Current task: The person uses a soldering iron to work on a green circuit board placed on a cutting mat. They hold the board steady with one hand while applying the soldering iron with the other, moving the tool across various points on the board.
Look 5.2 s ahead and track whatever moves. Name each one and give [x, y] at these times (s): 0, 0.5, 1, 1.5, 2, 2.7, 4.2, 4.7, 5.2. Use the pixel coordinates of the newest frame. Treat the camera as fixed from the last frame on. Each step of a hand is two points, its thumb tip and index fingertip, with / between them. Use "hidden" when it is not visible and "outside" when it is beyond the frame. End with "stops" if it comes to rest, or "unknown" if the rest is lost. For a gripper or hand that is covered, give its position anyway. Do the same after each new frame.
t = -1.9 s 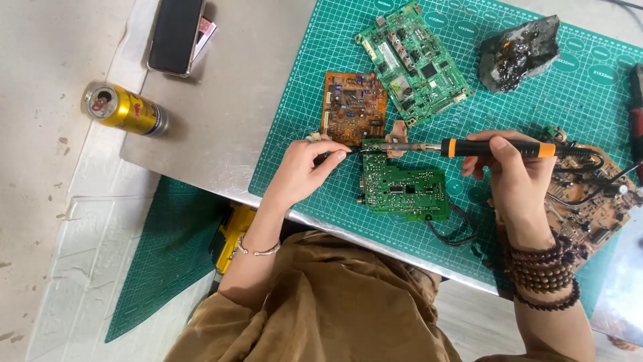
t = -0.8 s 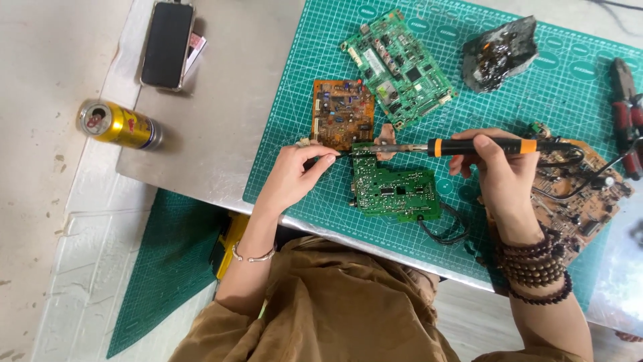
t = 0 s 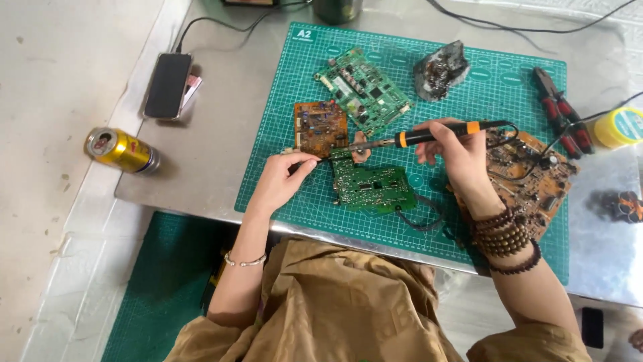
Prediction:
black and orange soldering iron: [416, 137] [416, 137] [413, 139] [413, 140] [424, 144] [484, 114] [427, 138] stops
black tweezers: [302, 164] [301, 164] [303, 166] [305, 164] [307, 159] [326, 145] [317, 163] stops
left hand: [315, 166]/[320, 165] [310, 164]/[315, 164] [314, 164]/[320, 163] [317, 165]/[322, 164] [320, 161]/[321, 162] [337, 147]/[342, 150] [328, 165]/[330, 173] stops
right hand: [433, 122]/[415, 127] [430, 126]/[413, 129] [431, 127]/[415, 132] [426, 127]/[413, 134] [439, 131]/[424, 136] [505, 100]/[479, 110] [443, 118]/[425, 134] stops

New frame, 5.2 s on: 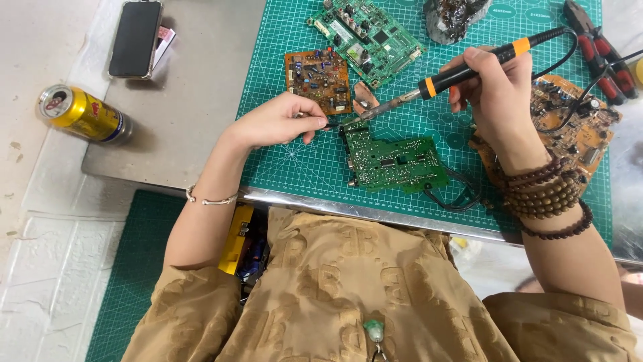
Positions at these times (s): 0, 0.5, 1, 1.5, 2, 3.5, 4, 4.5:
black and orange soldering iron: [445, 79] [446, 80] [447, 79] [448, 78] [449, 79] [450, 81] [448, 77] [456, 71]
black tweezers: [311, 120] [310, 116] [313, 119] [310, 118] [310, 118] [280, 74] stops
right hand: [466, 50]/[444, 75] [467, 50]/[444, 75] [468, 51]/[446, 74] [469, 51]/[445, 74] [469, 50]/[446, 74] [470, 53]/[451, 75] [469, 49]/[448, 72] [478, 41]/[455, 66]

